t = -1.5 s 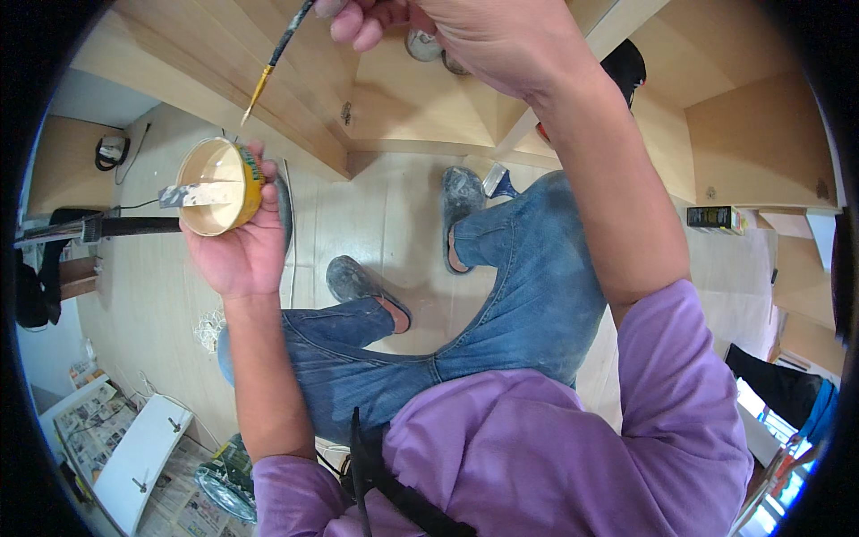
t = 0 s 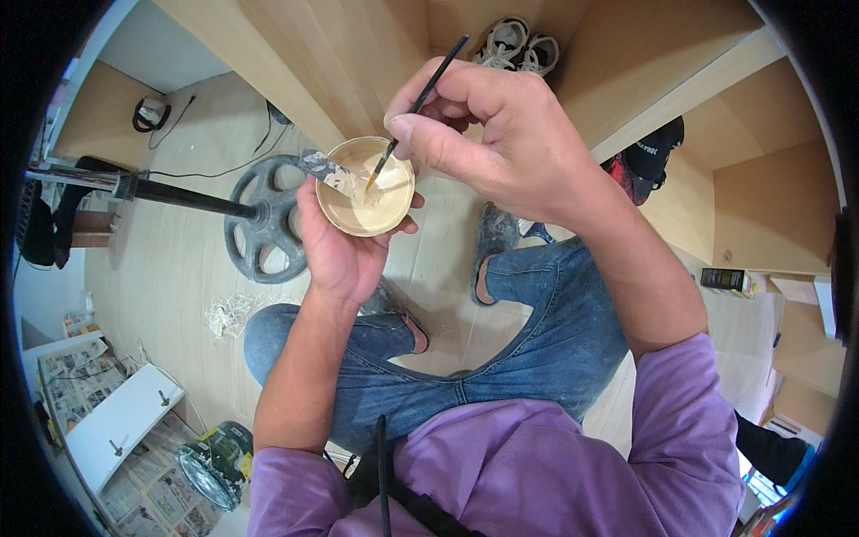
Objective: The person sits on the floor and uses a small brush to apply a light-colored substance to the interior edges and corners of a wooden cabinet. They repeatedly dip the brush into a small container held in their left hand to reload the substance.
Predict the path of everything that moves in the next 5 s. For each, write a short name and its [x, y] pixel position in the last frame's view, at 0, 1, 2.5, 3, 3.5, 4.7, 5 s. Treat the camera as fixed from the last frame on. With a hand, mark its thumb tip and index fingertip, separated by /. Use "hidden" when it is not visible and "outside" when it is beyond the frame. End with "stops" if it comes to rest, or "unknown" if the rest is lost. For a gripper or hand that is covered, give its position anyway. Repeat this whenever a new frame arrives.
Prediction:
yellow tub of cream-colored filler with a metal stirrer: [365, 187] [224, 178] [210, 182] stops
thin black-handled paintbrush: [415, 110] [442, 98] [434, 147] [423, 142] stops
left hand: [310, 175]/[382, 150] [193, 190]/[232, 136] [196, 184]/[225, 143] [190, 185]/[219, 143] [188, 186]/[218, 144] unknown
right hand: [403, 131]/[408, 125] [445, 95]/[452, 93] [449, 146]/[447, 146] [437, 142]/[439, 142] stops

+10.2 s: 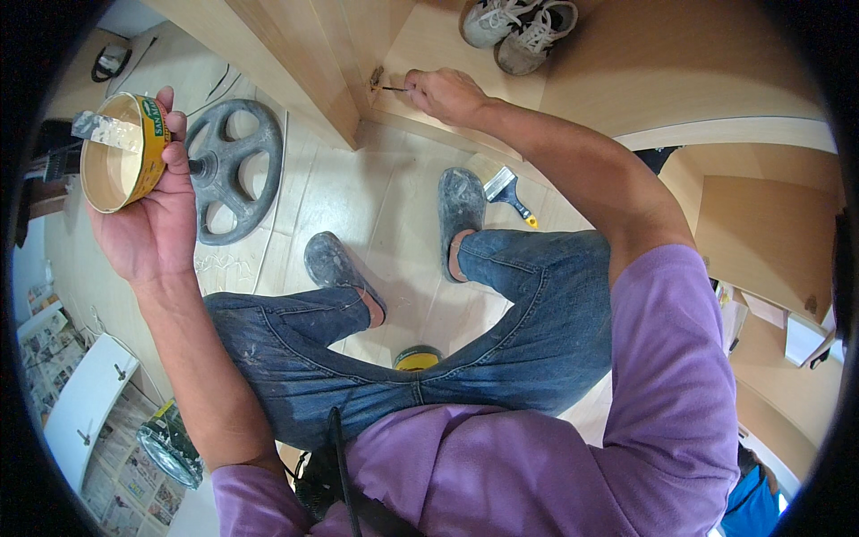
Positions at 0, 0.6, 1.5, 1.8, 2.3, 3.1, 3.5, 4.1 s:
yellow tub of cream-colored filler with a metal stirrer: [123, 152] [123, 153] [123, 151] [123, 152] [123, 150] [142, 99] [116, 131] [108, 140]
thin black-handled paintbrush: [395, 89] [398, 86] [397, 95] [394, 91] [395, 93] [396, 111] [389, 105] [384, 101]
left hand: [103, 164]/[138, 102] [99, 167]/[136, 101] [101, 164]/[140, 101] [101, 165]/[139, 102] [101, 164]/[141, 100] [100, 126]/[156, 40] [83, 156]/[119, 68] [67, 153]/[99, 75]
right hand: [411, 93]/[413, 90] [412, 91]/[412, 86] [414, 99]/[412, 94] [408, 98]/[411, 91] [408, 98]/[411, 91] [408, 120]/[408, 121] [398, 116]/[401, 115] [394, 109]/[399, 110]

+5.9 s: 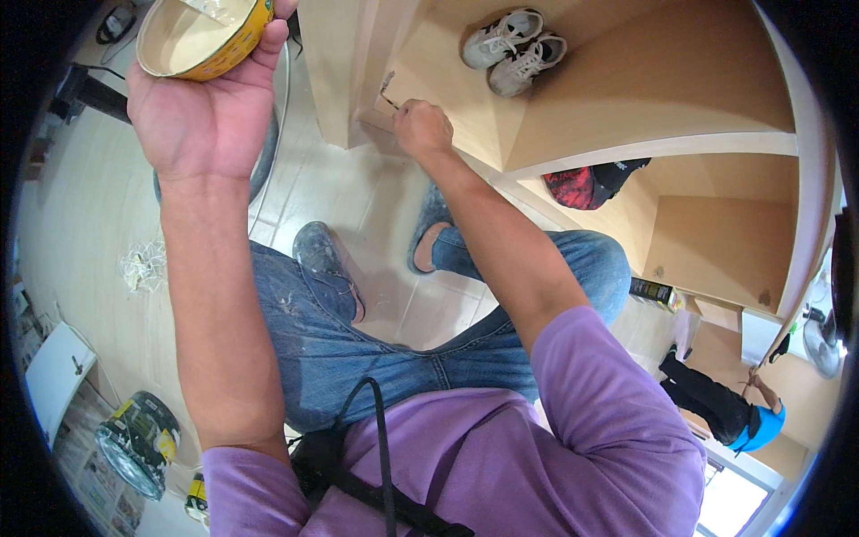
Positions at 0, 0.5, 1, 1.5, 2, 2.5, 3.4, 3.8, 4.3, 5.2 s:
yellow tub of cream-colored filler with a metal stirrer: [204, 32] [207, 30] [196, 28] [182, 49] [182, 49] [175, 52] [180, 49] stops
thin black-handled paintbrush: [392, 103] [393, 105] [421, 119] [390, 104] [395, 100] [340, 196] [379, 168] [395, 125] [398, 118] [403, 111]
left hand: [157, 18]/outside [157, 17]/outside [156, 41]/outside [156, 43]/[219, 2] [154, 47]/[219, 0] [149, 49]/outside [154, 42]/[220, 2] [167, 37]/[229, 3] [165, 35]/[231, 2] [156, 45]/[226, 2]
right hand: [401, 113]/[405, 116] [400, 114]/[403, 117] [407, 125]/[413, 120] [372, 112]/[378, 97] [378, 110]/[376, 94] [336, 197]/[338, 186] [362, 161]/[349, 172] [380, 110]/[378, 113] [381, 101]/[382, 102] [387, 95]/[387, 96]

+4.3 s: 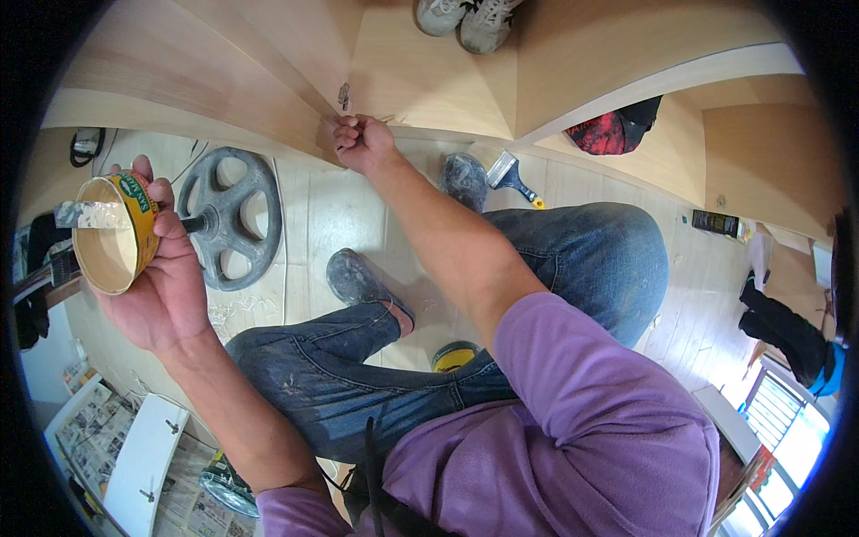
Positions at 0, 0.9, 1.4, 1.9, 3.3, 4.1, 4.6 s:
yellow tub of cream-colored filler with a metal stirrer: [115, 232] [113, 236] [107, 242] [110, 236] [109, 258] [109, 233] [106, 226]
thin black-handled paintbrush: [377, 125] [375, 119] [350, 263] hidden [371, 89] [372, 266] [373, 235]
left hand: [92, 246]/[120, 173] [91, 256]/[116, 177] [84, 264]/[102, 182] [86, 267]/[97, 186] [83, 281]/[96, 196] [85, 269]/[94, 183] [92, 259]/[91, 184]
right hand: [353, 115]/[353, 118] [352, 110]/[350, 113] [357, 262]/[370, 261] [363, 299]/[370, 295] [333, 105]/[369, 97] [366, 294]/[393, 281] [376, 258]/[391, 249]

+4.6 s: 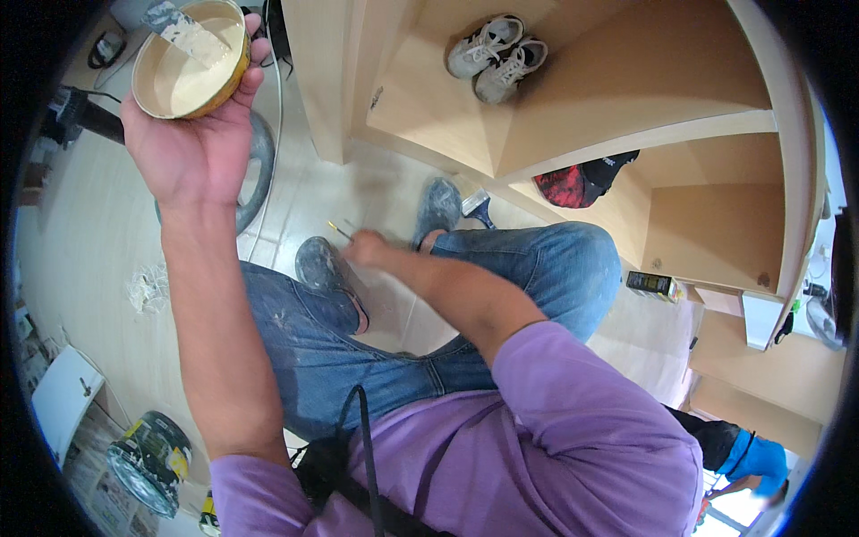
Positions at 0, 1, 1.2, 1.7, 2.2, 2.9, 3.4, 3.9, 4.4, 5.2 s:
yellow tub of cream-colored filler with a metal stirrer: [191, 60] [292, 93] [324, 87] [369, 82] [466, 102] [405, 108] [406, 88] [366, 81] stops
thin black-handled paintbrush: [344, 234] [560, 92] [616, 105] [634, 74] [652, 140] [678, 111] hidden hidden hidden outside
left hand: [150, 82]/[212, 12] [241, 86]/[315, 45] [258, 73]/[345, 38] [311, 62]/[402, 39] [425, 60]/[489, 69] [364, 70]/[441, 75] [358, 53]/[436, 57] [317, 50]/[395, 42] stops
right hand: [342, 255]/[356, 251] [575, 88]/[535, 92] [616, 98]/[585, 87] [644, 73]/[620, 58] [660, 147]/[652, 135] [676, 109]/[674, 92] unknown

